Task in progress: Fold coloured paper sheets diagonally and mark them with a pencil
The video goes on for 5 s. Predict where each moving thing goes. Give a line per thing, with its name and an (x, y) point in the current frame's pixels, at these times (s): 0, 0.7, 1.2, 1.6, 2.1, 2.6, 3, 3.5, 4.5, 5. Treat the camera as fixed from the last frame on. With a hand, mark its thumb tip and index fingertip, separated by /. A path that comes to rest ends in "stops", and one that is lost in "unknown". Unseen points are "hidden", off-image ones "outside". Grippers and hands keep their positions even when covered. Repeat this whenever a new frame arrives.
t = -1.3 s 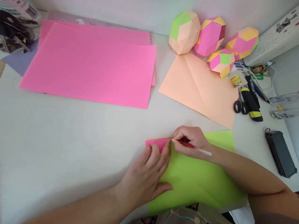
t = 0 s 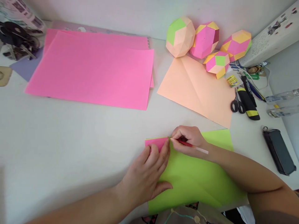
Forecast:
red pencil with white end: (189, 145) (204, 130) (198, 156) (198, 153) (197, 153) (198, 153) (198, 153) (198, 154) (198, 154) (203, 155)
small pink paper square: (156, 148) (181, 148) (184, 148) (181, 142) (179, 143) stops
left hand: (172, 185)/(169, 150) (199, 191)/(194, 152) (182, 166)/(189, 157) (191, 172)/(184, 147) (194, 175)/(182, 145) unknown
right hand: (173, 140)/(176, 144) (189, 122)/(189, 126) (196, 161)/(186, 154) (195, 159)/(184, 148) (193, 159)/(182, 149) (193, 159)/(182, 149) (193, 158)/(182, 149) (194, 159)/(183, 149) (193, 159)/(183, 149) (195, 158)/(187, 152)

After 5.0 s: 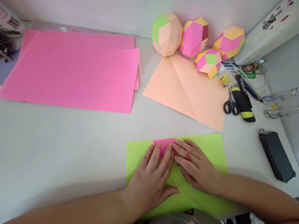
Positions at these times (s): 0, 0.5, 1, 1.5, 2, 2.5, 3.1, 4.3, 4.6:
red pencil with white end: (190, 161) (200, 142) (197, 144) (197, 144) (200, 140) (211, 129) (226, 152) (230, 130) (157, 188)
small pink paper square: (164, 148) (165, 148) (165, 148) (165, 148) (165, 148) (174, 179) (171, 198) (149, 194) (142, 185)
lime green paper sheet: (177, 174) (177, 174) (177, 174) (177, 174) (177, 174) (177, 174) (177, 175) (185, 134) (184, 131)
left hand: (181, 189)/(173, 154) (178, 190)/(175, 154) (177, 189)/(175, 153) (177, 189)/(175, 153) (177, 190)/(174, 154) (176, 209)/(186, 182) outside/(184, 207) (139, 197)/(150, 189) (136, 180)/(144, 173)
right hand: (182, 165)/(173, 158) (181, 137)/(181, 142) (180, 139)/(186, 144) (180, 139)/(186, 144) (182, 135)/(188, 139) (223, 114)/(204, 118) (210, 163)/(214, 144) (224, 126)/(225, 126) (150, 199)/(148, 182)

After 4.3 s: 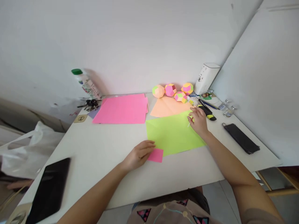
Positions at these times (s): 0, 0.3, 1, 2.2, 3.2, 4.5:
red pencil with white end: (191, 119) (160, 154) (167, 152) (162, 156) stops
small pink paper square: (156, 155) (152, 155) (155, 151) (152, 149) stops
left hand: (151, 152)/(156, 151) (148, 147)/(152, 148) (150, 152)/(153, 148) (143, 144)/(149, 147) (148, 153)/(150, 148) (149, 154)/(147, 147)
right hand: (188, 118)/(188, 118) (157, 159)/(155, 153) (161, 153)/(158, 150) (158, 163)/(154, 157) (160, 154)/(153, 156) (161, 154)/(154, 156)

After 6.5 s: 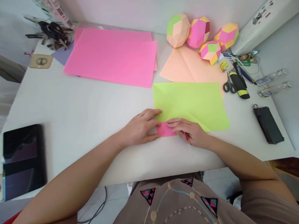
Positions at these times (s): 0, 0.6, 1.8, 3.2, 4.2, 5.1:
right hand: (178, 131)/(172, 134) (177, 132)/(171, 133) (176, 131)/(170, 133) (173, 134)/(165, 134) stops

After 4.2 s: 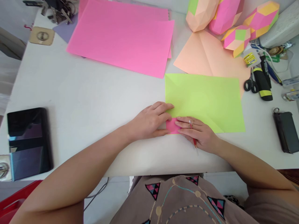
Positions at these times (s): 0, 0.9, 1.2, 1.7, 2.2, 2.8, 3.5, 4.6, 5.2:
red pencil with white end: (193, 138) (194, 138) (194, 138) (193, 138) (193, 138) (194, 138) (194, 138) (217, 142) (207, 145)
left hand: (172, 129)/(170, 121) (171, 129)/(169, 121) (171, 129)/(170, 121) (170, 128)/(169, 121) (169, 130)/(170, 121) (169, 132)/(170, 122) (170, 127)/(169, 122) (172, 134)/(186, 134) (169, 134)/(186, 134)
right hand: (184, 132)/(177, 131) (184, 133)/(176, 132) (184, 133)/(177, 132) (184, 133)/(177, 133) (184, 134)/(177, 134) (185, 133)/(178, 135) (185, 134)/(178, 134) (205, 135)/(195, 135) (196, 140)/(198, 143)

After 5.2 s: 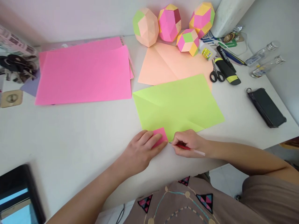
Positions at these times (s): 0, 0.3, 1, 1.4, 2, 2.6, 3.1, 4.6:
red pencil with white end: (186, 148) (186, 148) (186, 147) (190, 136) (194, 115) (188, 145) (192, 143) (188, 141)
small pink paper square: (159, 137) (159, 137) (159, 137) (159, 137) (169, 135) (167, 133) (170, 130) (167, 130)
left hand: (150, 148)/(166, 143) (150, 147)/(166, 142) (151, 147)/(166, 142) (152, 147)/(164, 142) (163, 146)/(175, 132) (157, 132)/(167, 123) (157, 134)/(168, 133) (157, 136)/(161, 141)
right hand: (176, 146)/(177, 148) (176, 146)/(177, 148) (176, 146)/(177, 148) (174, 138)/(179, 138) (182, 113)/(181, 116) (181, 143)/(171, 140) (182, 142)/(171, 138) (179, 143)/(169, 135)

